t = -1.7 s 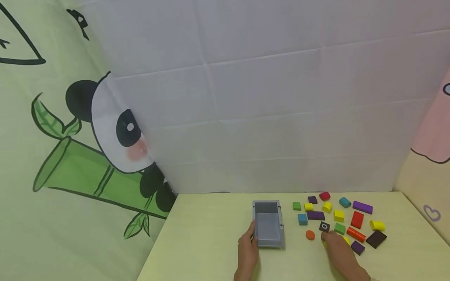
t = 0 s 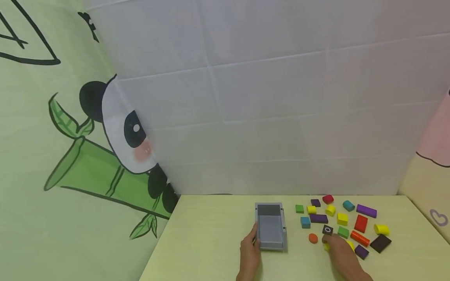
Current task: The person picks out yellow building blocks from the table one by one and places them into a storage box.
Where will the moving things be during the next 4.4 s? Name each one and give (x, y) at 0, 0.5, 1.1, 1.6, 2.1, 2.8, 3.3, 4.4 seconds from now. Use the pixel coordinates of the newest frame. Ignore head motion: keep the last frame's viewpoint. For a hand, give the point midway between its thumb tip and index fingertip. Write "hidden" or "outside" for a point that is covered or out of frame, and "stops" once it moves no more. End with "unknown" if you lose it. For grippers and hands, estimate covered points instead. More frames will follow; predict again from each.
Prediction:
small yellow block: (328, 247) (318, 236) (308, 228) (296, 224) (286, 225) (273, 229) (270, 233) (265, 235)
right hand: (317, 245) (308, 233) (298, 227) (287, 224) (277, 224) (266, 226) (262, 231) (256, 232)

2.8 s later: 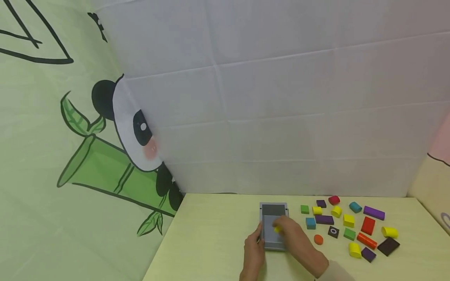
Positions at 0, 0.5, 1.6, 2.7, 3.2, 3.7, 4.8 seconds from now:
small yellow block: (278, 229) (274, 233) (270, 236) (269, 237) (269, 237) (271, 241) (271, 241)
right hand: (270, 227) (267, 231) (260, 232) (260, 236) (260, 236) (261, 232) (287, 216)

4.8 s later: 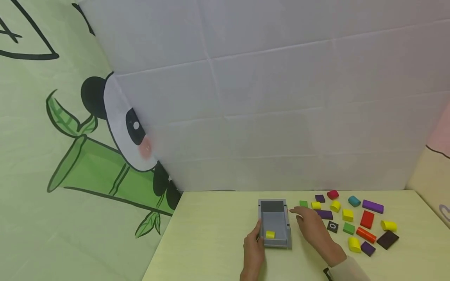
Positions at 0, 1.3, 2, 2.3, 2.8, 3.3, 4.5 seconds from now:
yellow rounded block: (354, 245) (354, 245) (354, 245) (357, 258) (355, 255) (343, 244) (304, 226)
right hand: (287, 213) (335, 226) (343, 254) (346, 256) (344, 251) (332, 243) (294, 224)

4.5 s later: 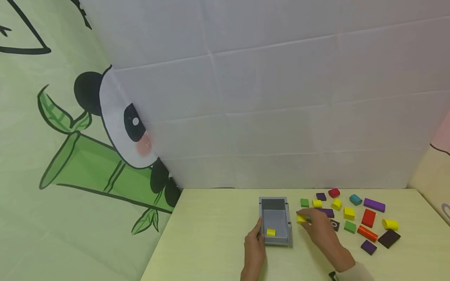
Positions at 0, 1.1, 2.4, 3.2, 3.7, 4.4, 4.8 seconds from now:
yellow rounded block: (302, 219) (278, 212) (272, 215) stops
right hand: (292, 217) (270, 211) (265, 213) (264, 212) (264, 212) (268, 207) (274, 200)

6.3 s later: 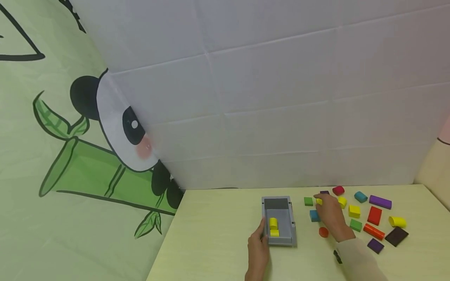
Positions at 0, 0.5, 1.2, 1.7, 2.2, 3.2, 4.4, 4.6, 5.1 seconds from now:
small yellow cylinder block: (319, 201) (320, 202) (318, 206) (318, 206) (315, 201) (286, 200) (270, 210) stops
right hand: (308, 200) (309, 201) (309, 205) (309, 205) (306, 200) (277, 200) (262, 209) stops

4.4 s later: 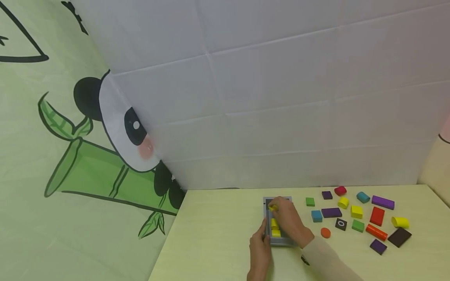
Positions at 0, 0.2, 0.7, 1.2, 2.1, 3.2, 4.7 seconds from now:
right hand: (265, 208) (265, 208) (264, 209) (264, 209) (264, 210) (290, 196) (331, 201)

